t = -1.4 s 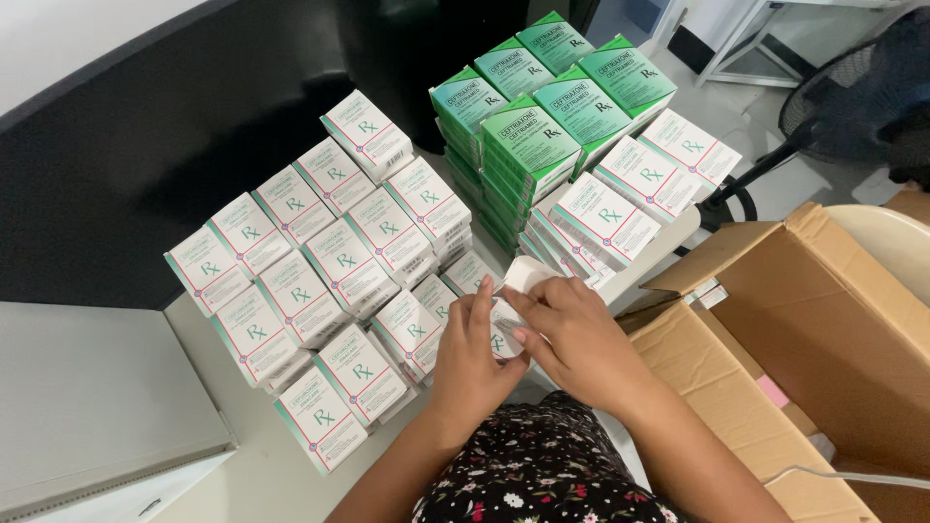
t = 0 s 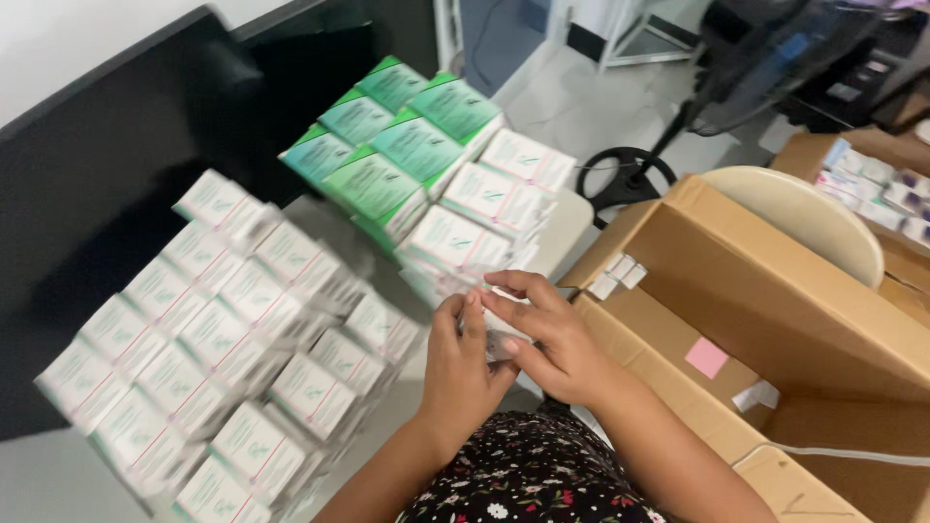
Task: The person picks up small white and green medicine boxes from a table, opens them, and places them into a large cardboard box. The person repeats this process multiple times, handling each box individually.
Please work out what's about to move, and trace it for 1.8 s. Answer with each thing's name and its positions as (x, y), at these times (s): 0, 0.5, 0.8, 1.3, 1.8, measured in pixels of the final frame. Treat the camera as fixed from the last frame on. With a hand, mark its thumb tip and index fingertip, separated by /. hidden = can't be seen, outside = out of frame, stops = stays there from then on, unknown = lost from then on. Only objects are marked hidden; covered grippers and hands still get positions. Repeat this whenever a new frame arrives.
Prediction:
small white Rx medicine box: (497, 323) (704, 290) (663, 330) (636, 316) (627, 313)
left hand: (515, 352)/(473, 291) (680, 337)/(689, 256) (663, 325)/(656, 266) (633, 344)/(628, 319) (633, 343)/(631, 315)
right hand: (508, 340)/(481, 294) (707, 303)/(700, 243) (665, 326)/(662, 312) (618, 320)/(643, 314) (637, 311)/(664, 308)

